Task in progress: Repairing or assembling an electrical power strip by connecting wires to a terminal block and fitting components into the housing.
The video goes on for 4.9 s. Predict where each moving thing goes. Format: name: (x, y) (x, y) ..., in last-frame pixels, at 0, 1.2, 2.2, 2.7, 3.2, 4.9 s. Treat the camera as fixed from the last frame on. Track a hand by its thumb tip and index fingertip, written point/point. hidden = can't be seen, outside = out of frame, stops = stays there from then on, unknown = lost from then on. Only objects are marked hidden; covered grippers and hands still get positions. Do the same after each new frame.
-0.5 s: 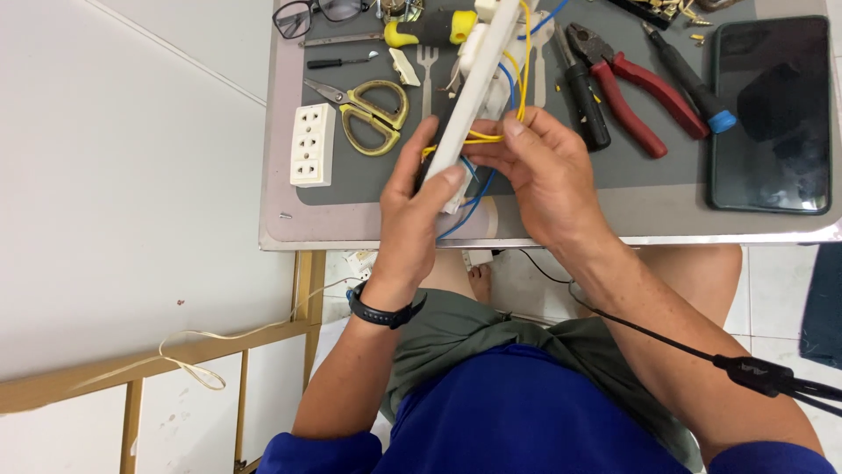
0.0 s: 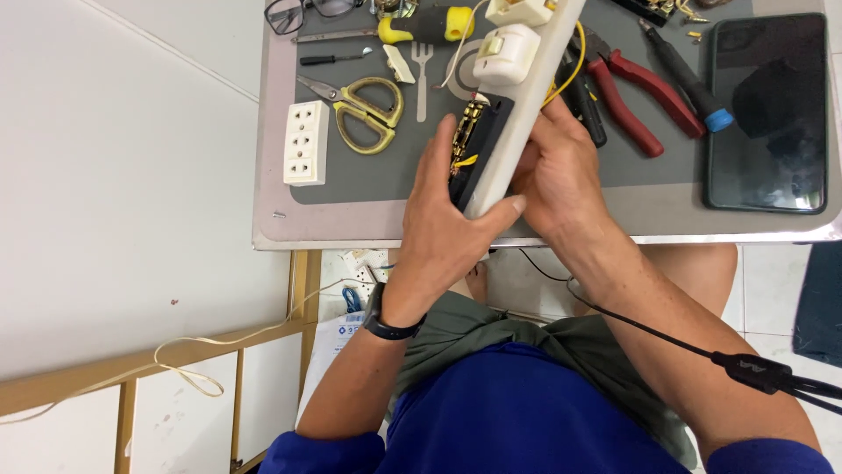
white power board with switch, black socket block and wires: (510, 95) (491, 102) (478, 123) (479, 121) (489, 118) (489, 120)
left hand: (522, 203)/(451, 108) (521, 186)/(443, 129) (436, 263)/(434, 204) (474, 238)/(451, 180) (496, 226)/(477, 178) (323, 63)/(317, 85)
right hand: (519, 105)/(515, 83) (494, 150)/(502, 118) (533, 146)/(539, 122) (527, 160)/(523, 134) (542, 155)/(522, 149) (564, 151)/(548, 140)

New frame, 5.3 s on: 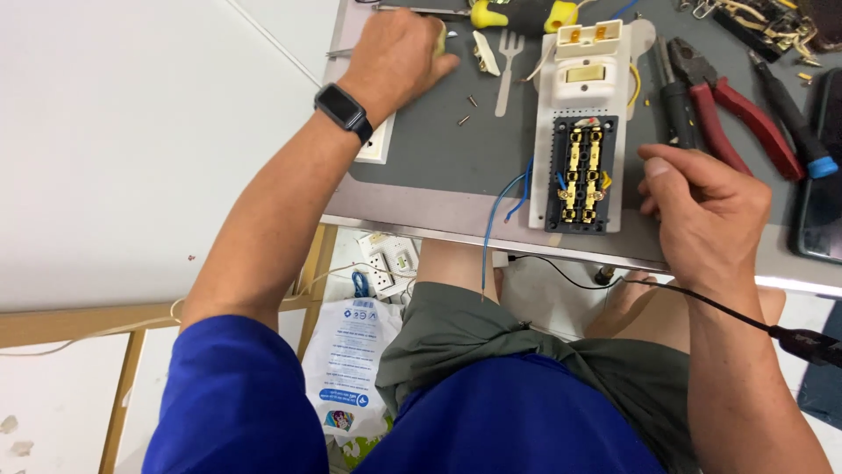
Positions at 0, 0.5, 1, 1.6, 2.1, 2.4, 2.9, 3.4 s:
white power board with switch, black socket block and wires: (581, 128) (581, 128) (581, 128) (581, 128) (581, 128) (581, 128) (586, 117) (587, 109)
yellow-handled scissors: (438, 39) (405, 47) stops
black screwdriver with blue cap: (791, 115) (791, 115) (791, 115) (806, 89) outside (787, 167) (658, 210) (631, 161)
small metal screw: (472, 101) (471, 96) hidden hidden hidden hidden (467, 120) (467, 120)
left hand: (450, 57)/(418, 52) (469, 100)/(464, 103) (432, 96)/(447, 101) (432, 96)/(431, 104) (443, 123)/(439, 135) (525, 158)/(529, 93) (580, 254)/(591, 114) (585, 226)/(587, 104)
right hand: (661, 165)/(642, 151) (748, 151)/(731, 134) outside (835, 118)/outside outside (732, 186)/(760, 190) (649, 190)/(630, 170) (618, 176)/(616, 151)

